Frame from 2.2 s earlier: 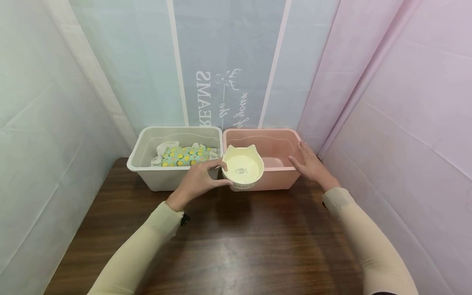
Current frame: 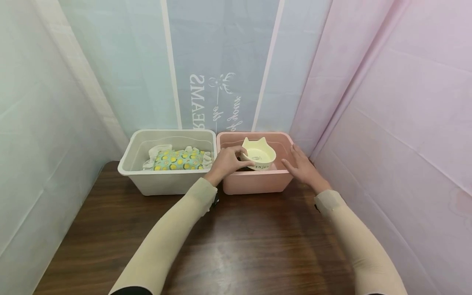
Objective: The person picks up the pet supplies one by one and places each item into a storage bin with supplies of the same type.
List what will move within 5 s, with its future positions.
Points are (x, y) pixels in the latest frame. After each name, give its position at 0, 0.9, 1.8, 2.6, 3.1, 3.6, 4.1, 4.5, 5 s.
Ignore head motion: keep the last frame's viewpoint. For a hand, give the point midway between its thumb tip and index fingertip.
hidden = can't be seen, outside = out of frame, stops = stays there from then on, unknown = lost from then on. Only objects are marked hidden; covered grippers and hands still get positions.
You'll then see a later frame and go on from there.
cream cat-ear pet bowl: (259, 155) (265, 158) (269, 161) (269, 164) stops
left hand: (255, 161) (263, 164) (269, 166) (268, 168) (265, 170) (259, 171) stops

